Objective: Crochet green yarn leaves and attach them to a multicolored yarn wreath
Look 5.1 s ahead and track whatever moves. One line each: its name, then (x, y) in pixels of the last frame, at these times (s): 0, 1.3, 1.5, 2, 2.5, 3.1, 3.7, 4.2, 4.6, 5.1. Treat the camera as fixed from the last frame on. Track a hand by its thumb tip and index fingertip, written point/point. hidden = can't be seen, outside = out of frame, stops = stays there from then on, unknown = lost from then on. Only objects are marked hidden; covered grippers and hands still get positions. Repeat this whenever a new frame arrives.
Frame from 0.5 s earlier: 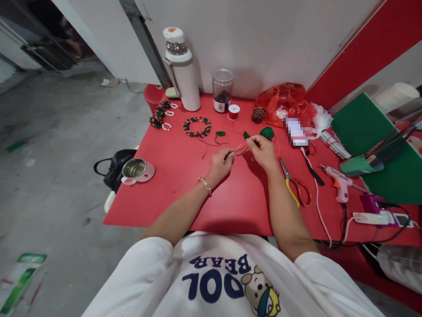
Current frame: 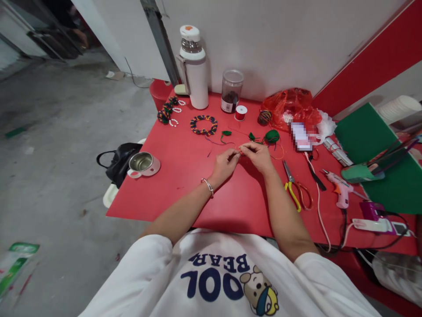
thin red cord: (240, 150) (238, 154) (234, 158) (239, 144) (243, 155) (239, 154) (236, 158) (237, 156) (241, 158) (241, 158)
left hand: (237, 155)/(239, 157) (226, 160)/(227, 164) (212, 146)/(214, 149) (204, 144)/(206, 145) (239, 162)/(236, 163) (237, 160)/(231, 160) (236, 154)/(232, 158) (238, 158)/(235, 160) (242, 161)/(237, 161) (244, 163)/(239, 164)
right hand: (240, 147)/(238, 150) (258, 149)/(255, 156) (266, 147)/(263, 159) (280, 154)/(287, 142) (249, 154)/(250, 149) (243, 156)/(241, 158) (238, 161)/(236, 163) (236, 159)/(235, 162) (243, 154)/(243, 157) (243, 155)/(241, 157)

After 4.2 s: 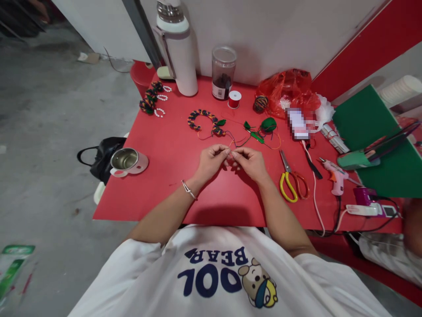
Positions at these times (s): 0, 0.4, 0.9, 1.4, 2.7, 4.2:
left hand: (233, 150)/(230, 152) (237, 153)/(232, 154) (240, 155)/(235, 157) (239, 155)/(235, 156) (238, 156)/(235, 156) (241, 156)/(239, 160)
right hand: (231, 151)/(230, 154) (239, 145)/(238, 149) stops

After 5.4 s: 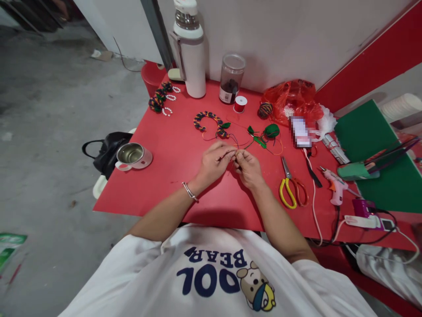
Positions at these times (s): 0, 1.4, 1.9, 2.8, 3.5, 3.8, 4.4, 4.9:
thin red cord: (237, 148) (233, 153) stops
right hand: (237, 151)/(236, 158) (232, 157)/(239, 153) stops

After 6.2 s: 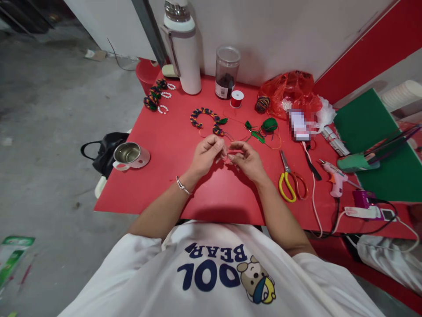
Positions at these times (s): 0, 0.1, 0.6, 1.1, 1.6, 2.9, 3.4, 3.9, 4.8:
multicolored yarn wreath: (206, 119) (206, 119) (206, 119) (206, 119) (206, 119) (209, 124) (224, 139) (234, 137) (230, 160)
thin red cord: (226, 151) (224, 150) (235, 150) (240, 156) (241, 155) (244, 141) (252, 150) (256, 142) (254, 145)
left hand: (224, 139)/(220, 150) (222, 136)/(218, 144) (235, 155)/(235, 161) (230, 156)/(231, 159) (230, 156)/(228, 160) (201, 123)/(207, 117) (216, 135)/(219, 136) (214, 136)/(221, 134) (224, 146)/(231, 148)
right hand: (228, 155)/(232, 148) (229, 155)/(234, 145) (240, 151)/(241, 145) (262, 132)/(256, 138) (263, 131)/(257, 133) (274, 133)/(268, 136) (264, 147)/(264, 142) (254, 143)/(248, 138) (234, 153)/(232, 158)

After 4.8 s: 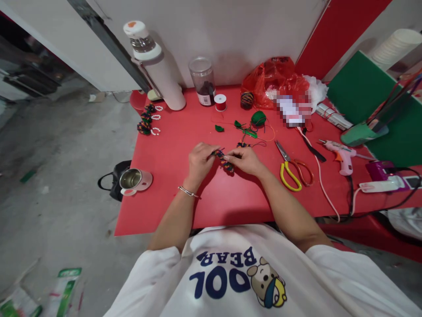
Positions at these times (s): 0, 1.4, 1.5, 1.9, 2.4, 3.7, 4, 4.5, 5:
multicolored yarn wreath: (226, 163) (225, 161) (226, 161) (222, 155) (230, 152) (219, 160) (214, 155) (214, 143) (210, 141)
thin red cord: (241, 144) (230, 144) (227, 143) (241, 140) (241, 140) (242, 140) (241, 143) (245, 150) (239, 147)
left hand: (215, 152)/(222, 151) (220, 149)/(215, 144) (217, 148)/(215, 141) (213, 149)/(213, 139) (218, 150)/(217, 149) (201, 145)/(199, 144) (192, 138)/(188, 140) (220, 149)/(223, 149) (228, 146)/(230, 148)
right hand: (224, 157)/(224, 161) (233, 144)/(230, 141) (234, 141)/(233, 139) (218, 164)/(217, 141) (225, 155)/(223, 145) (249, 141)/(246, 140) (243, 149)/(241, 148) (256, 142)/(254, 140) (249, 145)/(248, 146)

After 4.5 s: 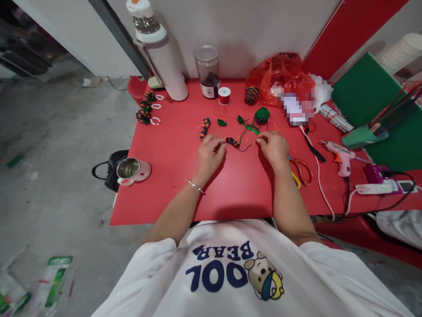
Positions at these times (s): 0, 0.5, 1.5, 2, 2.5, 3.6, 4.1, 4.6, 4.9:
multicolored yarn wreath: (216, 137) (211, 135) (227, 138) (228, 138) (223, 137) (228, 142) stops
thin red cord: (247, 146) (242, 142) (235, 157) (237, 155) (235, 154) (233, 154) stops
left hand: (222, 143)/(225, 144) (230, 141)/(232, 143) (234, 143)/(229, 143) (240, 146)/(235, 147) (237, 144)/(232, 146) (230, 142)/(228, 141) stops
right hand: (259, 138)/(256, 137) (251, 141)/(250, 142) (238, 146)/(230, 136) (241, 144)/(233, 140) (237, 145)/(231, 142) (233, 143)/(231, 139) (230, 144)/(228, 142) stops

